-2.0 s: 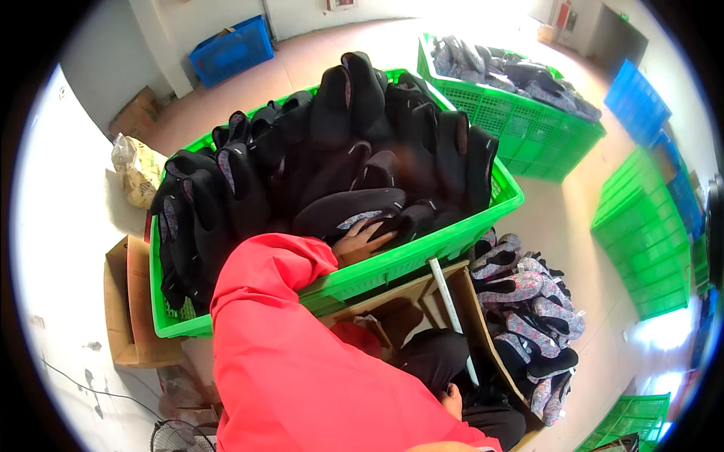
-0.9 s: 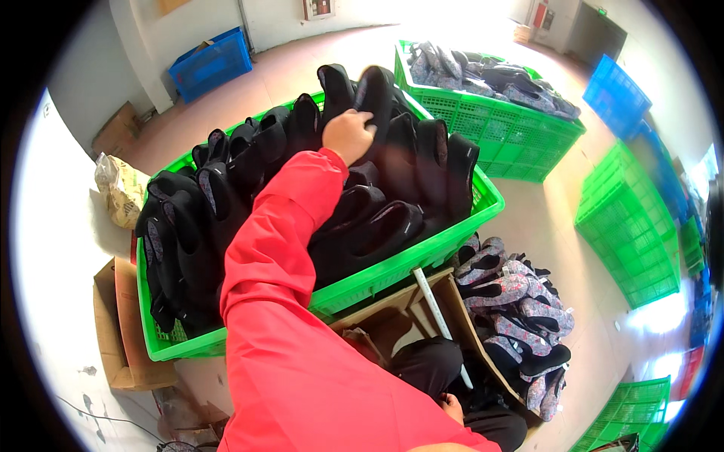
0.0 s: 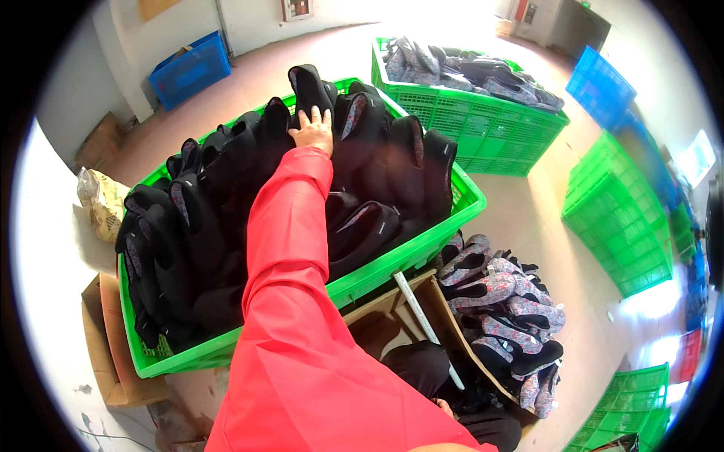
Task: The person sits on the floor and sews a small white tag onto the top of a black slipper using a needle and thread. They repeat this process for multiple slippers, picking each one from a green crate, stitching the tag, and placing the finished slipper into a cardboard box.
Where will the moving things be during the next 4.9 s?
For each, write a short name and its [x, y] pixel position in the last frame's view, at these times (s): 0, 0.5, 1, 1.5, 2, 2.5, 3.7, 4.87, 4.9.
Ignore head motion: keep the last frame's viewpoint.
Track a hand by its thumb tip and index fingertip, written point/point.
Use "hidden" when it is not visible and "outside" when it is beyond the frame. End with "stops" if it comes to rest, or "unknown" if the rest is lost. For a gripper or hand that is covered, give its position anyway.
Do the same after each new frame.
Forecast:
black slipper with floral lining: [481, 292] [481, 292] [481, 292] [481, 292] [481, 292] [481, 292] [494, 304] [403, 421] [403, 420]
small black thread snips: hidden hidden hidden hidden hidden [446, 397] [444, 414] [447, 428] [447, 428]
black slipper: [311, 102] [321, 115] [321, 115] [321, 115] hidden hidden hidden hidden hidden
black slipper: [274, 129] [296, 111] [289, 114] [292, 119] hidden hidden hidden hidden hidden
left hand: [321, 128]/[326, 110] [297, 105]/[297, 109] [291, 132]/[295, 121] [254, 158]/[245, 148] [262, 182]/[257, 156] [388, 353]/[402, 338] [496, 297]/[492, 302] [427, 432]/[434, 428] [436, 430]/[443, 424]
right hand: [428, 406]/[430, 402] [427, 408]/[430, 404] [425, 406]/[429, 401] [429, 408]/[429, 402] [427, 405]/[428, 400] [434, 408]/[433, 404] [435, 415]/[437, 411] [435, 426]/[444, 421] [435, 426]/[444, 421]

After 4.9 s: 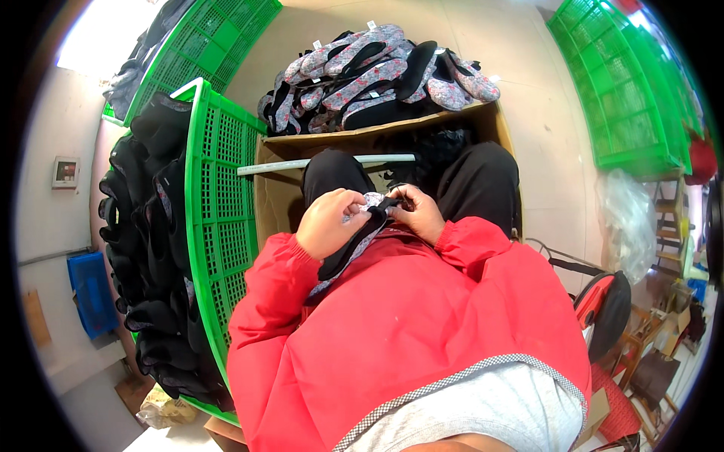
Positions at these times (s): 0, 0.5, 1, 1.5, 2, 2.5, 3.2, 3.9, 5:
black slipper with floral lining: [351, 240] [370, 225] [373, 225] [354, 239] [353, 234] [358, 229] [356, 234] [361, 234] [364, 233]
small black thread snips: [403, 201] [426, 181] [412, 198] [410, 192] [415, 208] [399, 191] [401, 204] [397, 202] [402, 206]
left hand: [364, 216]/[362, 206] [388, 221]/[380, 207] [387, 219]/[383, 205] [391, 203]/[384, 202] [387, 184]/[384, 190] [377, 182]/[382, 185] [384, 183]/[379, 188] [396, 185]/[391, 187] [399, 187]/[395, 191]
right hand: [388, 212]/[390, 200] [407, 188]/[410, 187] [401, 210]/[395, 191] [401, 204]/[394, 190] [420, 206]/[417, 212] [392, 203]/[391, 199] [407, 202]/[407, 206] [398, 197]/[405, 203] [401, 202]/[405, 207]

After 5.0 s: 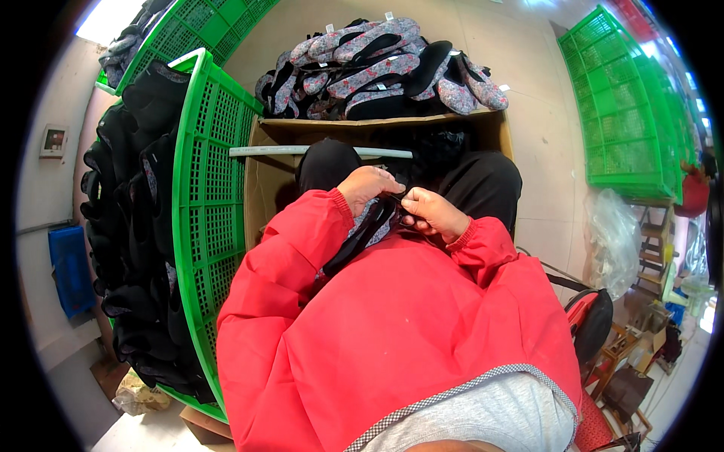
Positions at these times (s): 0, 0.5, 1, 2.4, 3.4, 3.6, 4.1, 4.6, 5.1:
left hand: [401, 186]/[397, 190] [393, 173]/[396, 178] [369, 208]/[390, 194] [361, 210]/[358, 204] [367, 218]/[360, 203] [367, 219]/[361, 202] [357, 211]/[362, 202] [364, 220]/[368, 214] [363, 224]/[370, 211]
right hand: [403, 201]/[406, 207] [414, 197]/[411, 203] [407, 202]/[397, 203] [403, 202]/[397, 197] [396, 201]/[391, 198] [388, 207]/[390, 195] [383, 213]/[389, 190] [383, 218]/[376, 199] [383, 220]/[376, 199]

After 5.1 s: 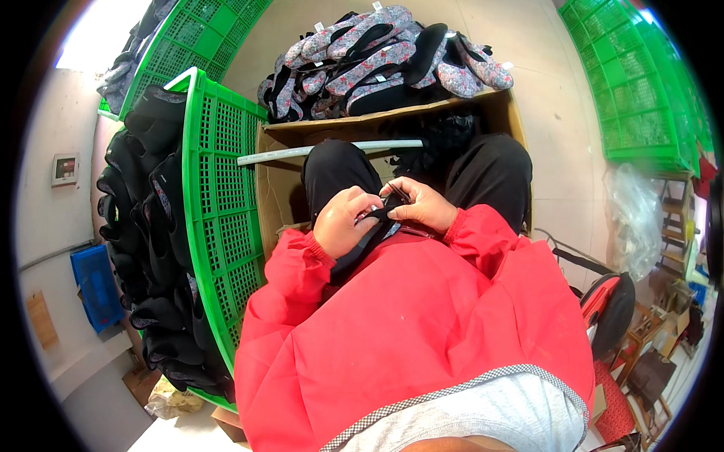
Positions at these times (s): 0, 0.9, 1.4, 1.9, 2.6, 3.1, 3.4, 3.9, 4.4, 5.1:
black slipper with floral lining: [364, 235] [371, 231] [377, 221] [377, 221] [378, 220] [378, 219] [379, 219] [378, 219] [373, 226] [381, 217]
small black thread snips: [398, 194] [405, 202] [405, 221] [403, 221] [403, 222] [403, 223] [404, 223] [406, 225] [419, 209] [406, 217]
left hand: [371, 221]/[377, 208] [375, 208]/[369, 207] [372, 225]/[369, 224] [376, 230]/[374, 230] [381, 230]/[378, 232] [380, 233]/[377, 232] [381, 232]/[378, 233] [378, 222]/[375, 222] [361, 189]/[369, 188] [383, 224]/[386, 219]
right hand: [391, 215]/[383, 195] [394, 217]/[386, 197] [411, 222]/[404, 218] [407, 216]/[408, 219] [406, 217]/[407, 219] [407, 217]/[408, 221] [407, 217]/[408, 221] [415, 220]/[411, 222] [429, 210]/[418, 211] [413, 214]/[405, 218]

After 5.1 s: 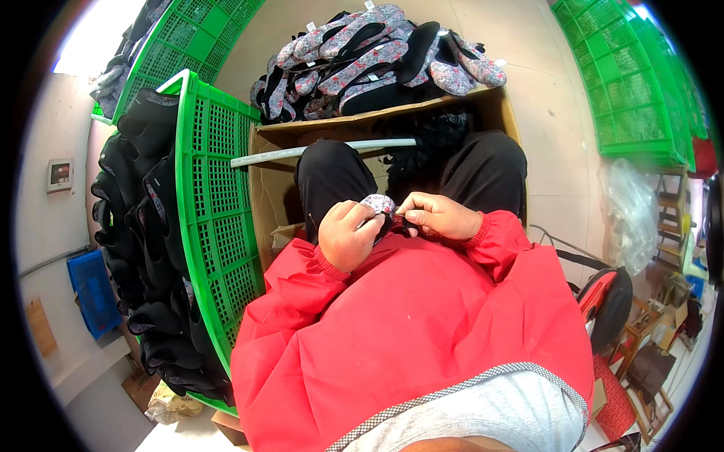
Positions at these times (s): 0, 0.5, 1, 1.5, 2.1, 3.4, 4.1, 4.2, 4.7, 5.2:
black slipper with floral lining: [376, 217] [373, 215] [374, 214] [375, 213] [376, 213] [377, 216] [379, 180] [384, 170] [405, 149] [395, 194]
small black thread snips: [400, 216] [396, 215] [394, 215] [395, 215] [397, 216] [406, 191] [423, 144] [432, 151] [429, 136] [425, 168]
left hand: [377, 224]/[381, 219] [375, 228]/[380, 223] [379, 228]/[381, 224] [380, 229]/[385, 225] [382, 231]/[384, 228] [380, 221]/[383, 213] [386, 163]/[374, 169] [394, 155]/[381, 158] [385, 161]/[392, 125] [375, 190]/[387, 173]
right hand: [407, 213]/[400, 217] [403, 217]/[399, 215] [402, 216]/[398, 214] [401, 215]/[401, 216] [402, 214]/[404, 216] [408, 197]/[406, 195] [421, 157]/[420, 125] [408, 174]/[410, 126] [413, 143]/[412, 115] [416, 179]/[398, 152]

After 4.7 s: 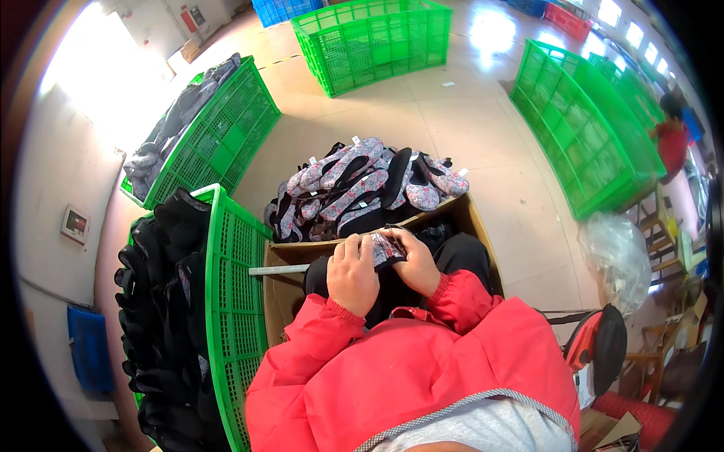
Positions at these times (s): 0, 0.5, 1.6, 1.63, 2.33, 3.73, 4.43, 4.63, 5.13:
black slipper with floral lining: [381, 258] [377, 291] [372, 293] [370, 292] [353, 287] [360, 291] [342, 300] [325, 294] [327, 294]
small black thread snips: [399, 246] [397, 270] [397, 274] [397, 274] [390, 284] [388, 289] [383, 291] stops
left hand: [368, 267]/[370, 241] [362, 290]/[370, 276] [373, 304]/[374, 279] [369, 301]/[371, 277] [353, 274]/[349, 260] [348, 303]/[340, 299] [318, 303]/[309, 298] [302, 301]/[295, 294] [321, 298]/[322, 291]
right hand: [388, 253]/[385, 232] [392, 279]/[375, 260] [380, 284]/[376, 278] [381, 283]/[376, 277] [376, 298]/[379, 291] [375, 299]/[372, 294] [372, 302]/[369, 292] stops

